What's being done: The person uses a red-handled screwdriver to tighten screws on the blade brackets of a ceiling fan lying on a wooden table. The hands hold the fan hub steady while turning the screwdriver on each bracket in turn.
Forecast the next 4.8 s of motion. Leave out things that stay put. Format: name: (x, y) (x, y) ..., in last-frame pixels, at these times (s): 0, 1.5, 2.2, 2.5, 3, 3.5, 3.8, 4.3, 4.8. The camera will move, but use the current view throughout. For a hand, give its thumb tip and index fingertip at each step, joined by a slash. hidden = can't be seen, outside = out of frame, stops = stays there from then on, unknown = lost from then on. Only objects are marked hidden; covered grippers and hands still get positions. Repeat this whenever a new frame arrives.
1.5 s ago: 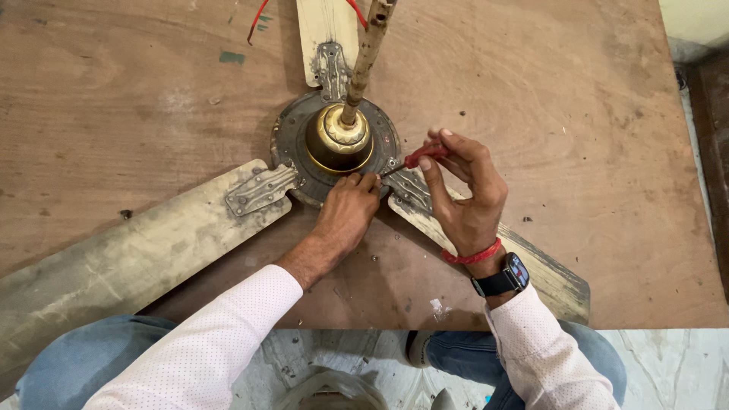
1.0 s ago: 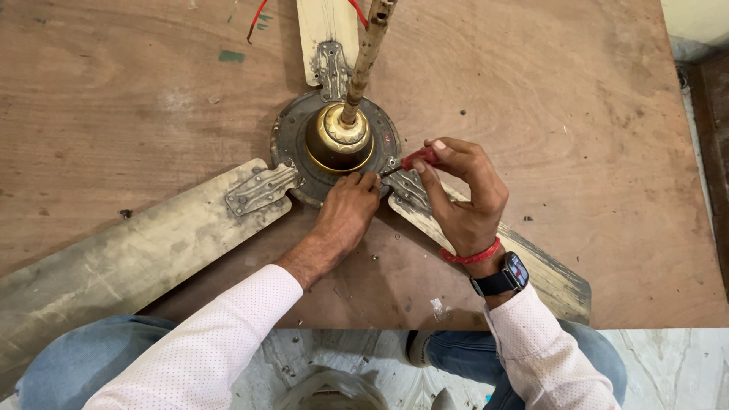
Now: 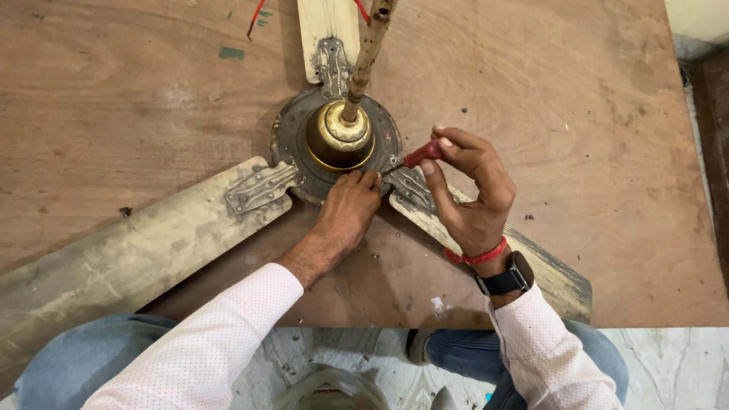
right hand: (428, 161)/(444, 154) (430, 160)/(442, 160) (432, 159)/(439, 150) (434, 156)/(450, 139) (432, 158)/(447, 151) (433, 154)/(450, 157) (434, 157)/(445, 149) (437, 154)/(447, 153) (432, 155)/(443, 155)

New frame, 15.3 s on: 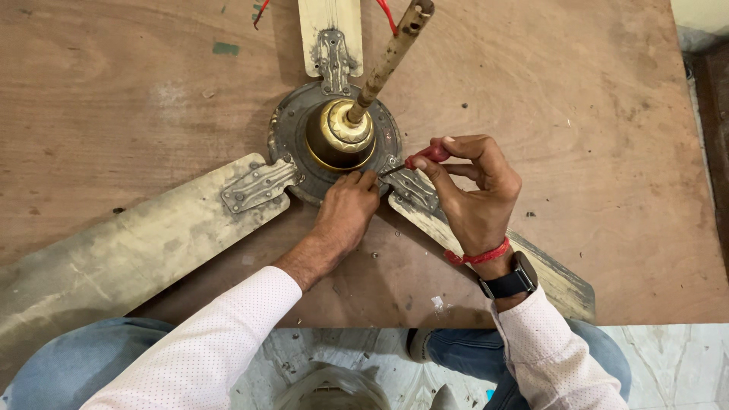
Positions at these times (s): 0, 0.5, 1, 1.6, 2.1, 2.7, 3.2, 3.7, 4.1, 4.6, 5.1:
red-handled screwdriver: (417, 159) (417, 157) (414, 164) (414, 162) (412, 164) (412, 164) (415, 163) (402, 222) (381, 250) (400, 218) (431, 190)
right hand: (425, 158)/(444, 143) (422, 160)/(437, 137) (416, 163)/(432, 149) (420, 161)/(433, 146) (415, 168)/(417, 134) (419, 166)/(421, 138) (416, 163)/(425, 137) (393, 235)/(387, 219) (373, 262)/(376, 253) (391, 225)/(382, 214) (396, 218)/(421, 167)

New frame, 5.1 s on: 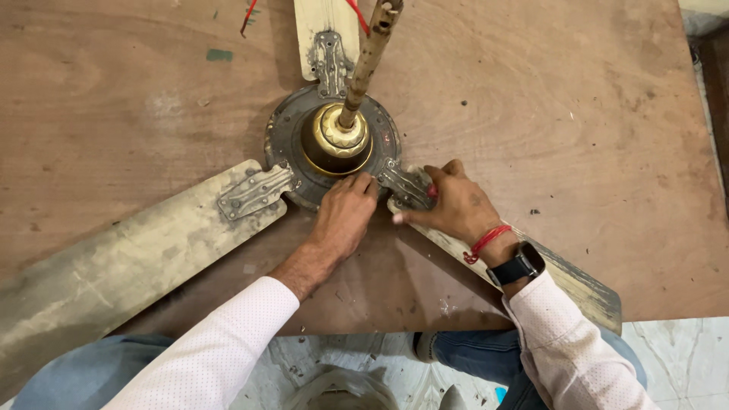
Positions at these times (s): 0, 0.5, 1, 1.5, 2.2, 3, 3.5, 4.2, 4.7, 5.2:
left hand: (357, 209)/(369, 188) (365, 215)/(373, 177) (346, 223)/(373, 172) (345, 219)/(366, 178) (375, 212)/(282, 137) (369, 214)/(286, 137) stops
right hand: (399, 220)/(423, 169) (406, 234)/(431, 176) (409, 232)/(430, 172) (409, 230)/(429, 170) (409, 232)/(433, 178) (410, 227)/(428, 172) stops

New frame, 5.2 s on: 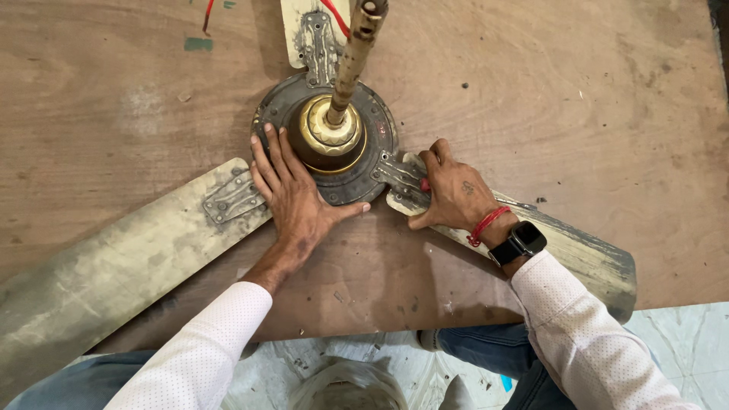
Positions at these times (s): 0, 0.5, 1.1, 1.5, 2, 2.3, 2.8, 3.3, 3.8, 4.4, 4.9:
red-handled screwdriver: (426, 184) (424, 185) (443, 157) (434, 159) (414, 166) (416, 166) (414, 167) (412, 163) (415, 160) (415, 161) (426, 151)
small metal screw: hidden hidden hidden (400, 152) (385, 158) stops
right hand: (413, 223)/(423, 157) (411, 224)/(421, 159) (427, 153)/(418, 137) (407, 159)/(402, 144) (389, 162)/(388, 149) (393, 165)/(388, 151) (393, 166)/(388, 153) (391, 164)/(391, 153) (385, 163)/(392, 147) (395, 163)/(392, 151) (397, 149)/(408, 150)

